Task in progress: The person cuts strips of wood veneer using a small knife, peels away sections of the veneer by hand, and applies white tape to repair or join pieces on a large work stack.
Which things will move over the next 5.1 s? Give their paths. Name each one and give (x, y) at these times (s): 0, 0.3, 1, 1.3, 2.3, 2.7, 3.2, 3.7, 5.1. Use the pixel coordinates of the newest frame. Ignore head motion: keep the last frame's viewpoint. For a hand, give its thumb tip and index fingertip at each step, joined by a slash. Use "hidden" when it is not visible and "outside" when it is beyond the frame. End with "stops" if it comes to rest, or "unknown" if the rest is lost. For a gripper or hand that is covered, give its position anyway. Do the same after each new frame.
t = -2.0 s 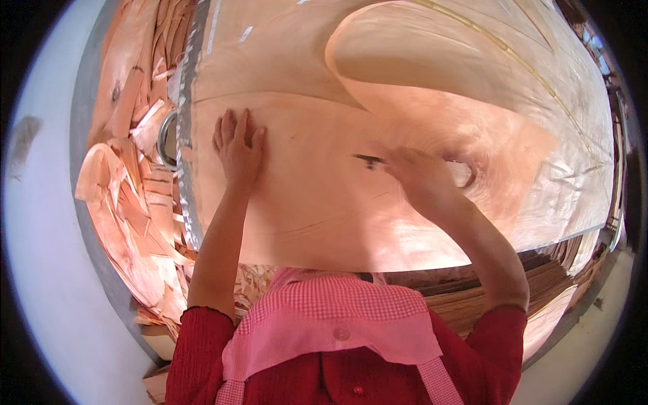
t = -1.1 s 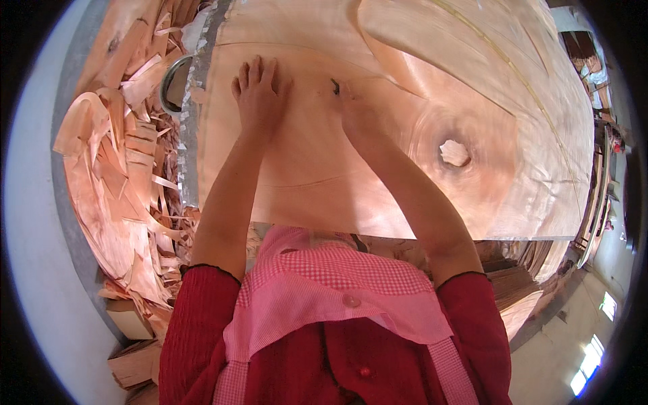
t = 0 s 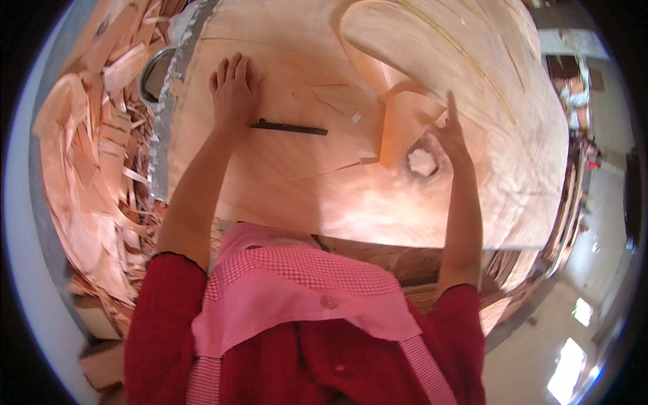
veneer piece with knot hole: (415, 137) (411, 148) (408, 180) (455, 139) (480, 124) stops
white tape strip: hidden hidden hidden hidden (371, 241) (352, 211) (329, 147) (327, 146) (363, 173)
left hand: (258, 77)/(246, 59) (262, 72)/(251, 54) (254, 72)/(241, 54) (256, 71)/(246, 52) (270, 74)/(257, 52) (304, 97)/(312, 83) (310, 93)/(328, 82) (307, 101)/(323, 94) (342, 173)/(354, 164)
right hand: (423, 127)/(448, 95) (437, 127)/(444, 115) (475, 167)/(475, 168) (533, 126)/(558, 125) (375, 247)/(376, 244) (369, 174)/(366, 172) (326, 96)/(321, 104) (327, 113)/(320, 118) (368, 184)/(370, 186)

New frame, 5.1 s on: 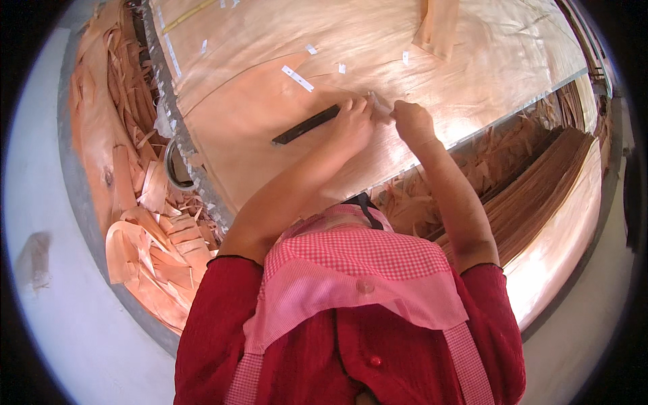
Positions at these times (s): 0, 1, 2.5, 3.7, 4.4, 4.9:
small black knife: (306, 125) (306, 125) (306, 125) (306, 125) (311, 125) (262, 233)
white tape strip: (383, 106) (298, 222) (276, 209) (237, 89) (232, 79) (232, 79)
left hand: (367, 120)/(370, 106) (264, 207)/(261, 190) (239, 187)/(241, 172) (228, 84)/(230, 62) (235, 173)/(248, 158) (241, 198)/(246, 184)
right hand: (394, 112)/(398, 112) (308, 213)/(311, 211) (292, 210)/(291, 203) (254, 87)/(255, 99) (320, 130)/(317, 121) (270, 238)/(268, 218)

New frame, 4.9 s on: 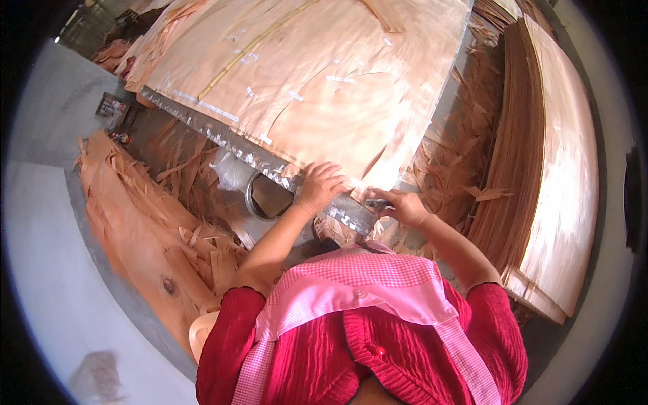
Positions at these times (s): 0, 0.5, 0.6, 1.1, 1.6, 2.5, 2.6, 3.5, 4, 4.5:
small black knife: (381, 202) (412, 172) (411, 178) (417, 117) (425, 143) hidden hidden (272, 183) (343, 235) (294, 220)
long white tape strip: hidden hidden hidden hidden hidden hidden hidden (243, 176) (288, 214) (282, 218)
large veneer sheet: (324, 56) (331, 66) (329, 69) (304, 59) (336, 38) (324, 33) stops
cracked veneer scrap: hidden hidden hidden (347, 136) (347, 159) (224, 191) (206, 177) hidden hidden hidden
left hand: (345, 188)/(343, 177) (345, 177)/(346, 175) (344, 174)/(346, 173) (339, 162)/(320, 135) (346, 174)/(348, 150) (182, 213)/(183, 202) (174, 213)/(174, 203) (243, 199)/(243, 200) (273, 211)/(277, 208) (273, 218)/(272, 222)
right hand: (386, 209)/(377, 190) (399, 181)/(402, 183) (395, 180)/(393, 185) (400, 99)/(400, 102) (406, 129)/(411, 142) (443, 193)/(441, 191) (447, 195)/(446, 192) (263, 193)/(269, 191) (332, 245)/(331, 241) (284, 225)/(290, 222)

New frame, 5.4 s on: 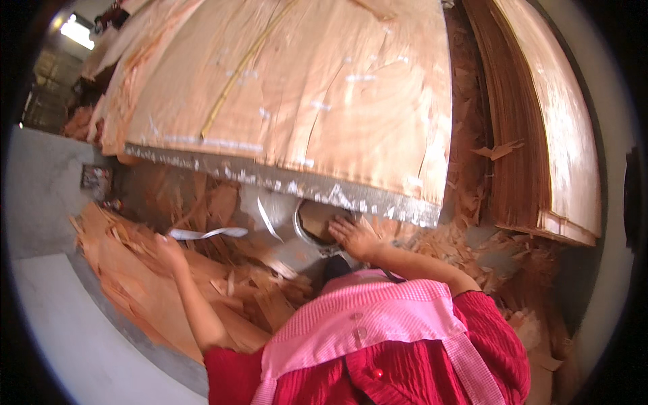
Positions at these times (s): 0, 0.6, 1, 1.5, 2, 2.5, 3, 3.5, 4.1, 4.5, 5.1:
small black knife: (435, 210) (481, 192) (517, 107) (507, 34) outside outside outside outside outside outside outside
long white tape strip: (206, 234) (474, 192) (510, 123) (502, 43) outside outside outside outside outside outside outside
left hand: (179, 232)/(179, 233) (480, 193)/(468, 165) (454, 80)/(434, 51) (396, 12)/(383, 5) (388, 8)/(378, 5) outside outside outside outside outside outside
right hand: (344, 245)/(332, 227) (477, 198)/(473, 199) (511, 108)/(510, 110) (500, 34)/(500, 35) outside outside outside outside outside outside outside

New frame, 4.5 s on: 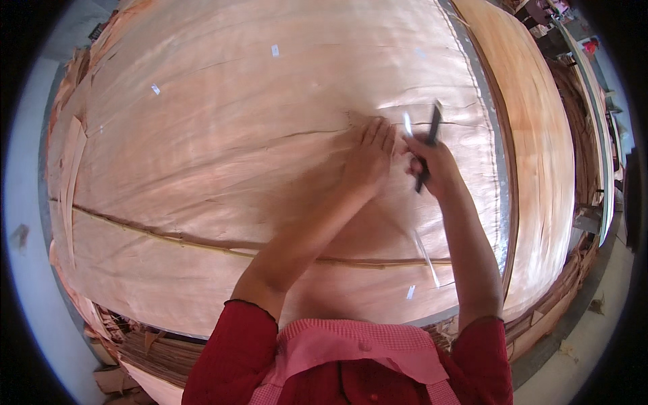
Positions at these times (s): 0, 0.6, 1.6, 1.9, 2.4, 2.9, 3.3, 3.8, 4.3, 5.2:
small black knife: (429, 145) (384, 144) (473, 145) (487, 132) (506, 173) (492, 174) (408, 147) (386, 140) (399, 254) (207, 262)
long white tape strip: (416, 202) (382, 180) (462, 192) (477, 181) (492, 211) (486, 192) (391, 160) (367, 126) hidden hidden
large veneer sheet: (273, 147) (273, 147) (273, 147) (273, 147) (273, 147) (273, 147) (273, 147) (273, 147) (273, 147) (151, 183)
thin bamboo stick: (238, 251) (238, 251) (238, 251) (238, 251) (238, 251) (238, 251) (238, 251) (238, 251) (238, 251) (140, 229)
left hand: (395, 153)/(393, 129) (341, 128)/(352, 115) (446, 130)/(456, 123) (455, 120)/(459, 115) (454, 115)/(463, 114) (477, 181)/(477, 172) (340, 130)/(339, 109) (362, 146)/(363, 131) (152, 258)/(138, 257) (131, 281)/(119, 273)
right hand: (412, 141)/(409, 147) (365, 136)/(363, 146) (460, 137)/(457, 145) (471, 133)/(470, 141) (492, 162)/(490, 166) (492, 180)/(495, 184) (393, 156)/(395, 165) (366, 140)/(373, 151) (388, 262)/(392, 265) (201, 266)/(207, 269)

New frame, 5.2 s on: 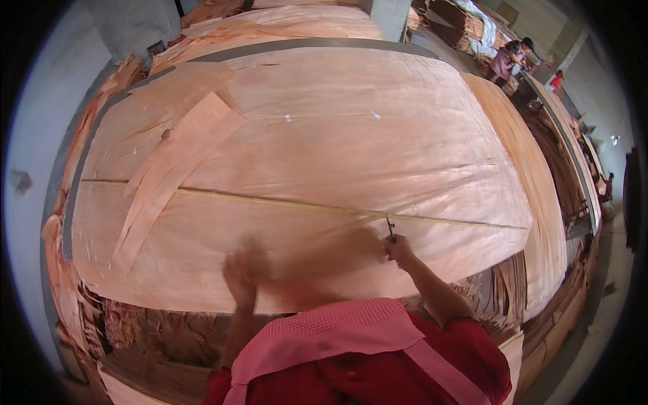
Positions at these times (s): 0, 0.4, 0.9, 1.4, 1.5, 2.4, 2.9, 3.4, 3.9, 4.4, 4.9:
small black knife: (392, 236) (342, 256) (298, 215) (296, 223) (298, 228) (218, 223) (95, 241) (67, 242) (64, 236) (66, 236) (71, 236)
veneer piece with knot hole: (182, 157) (157, 171) (166, 151) (202, 141) (206, 141) (26, 214) (54, 309) (44, 308) (40, 273) (51, 264) (51, 264)
long white tape strip: hidden hidden hidden hidden hidden hidden (97, 250) (68, 249) (64, 243) (67, 237) (71, 231)
large veneer sheet: (309, 177) (239, 190) (226, 175) (242, 174) (248, 180) (68, 200) stops
thin bamboo stick: (309, 206) (241, 199) (228, 202) (220, 217) (221, 219) (151, 157) stops
left hand: (252, 266)/(239, 252) (199, 173)/(181, 153) (152, 149)/(158, 145) (200, 101)/(203, 95) (204, 105)/(207, 100) unknown
right hand: (382, 242)/(383, 247) (329, 256)/(332, 260) (287, 214)/(288, 221) (287, 222)/(285, 229) (288, 224)/(286, 230) (207, 221)/(209, 225) (92, 243)/(96, 247) (66, 245)/(68, 248) (63, 238)/(65, 239) (67, 233)/(69, 234) (72, 229)/(73, 228)

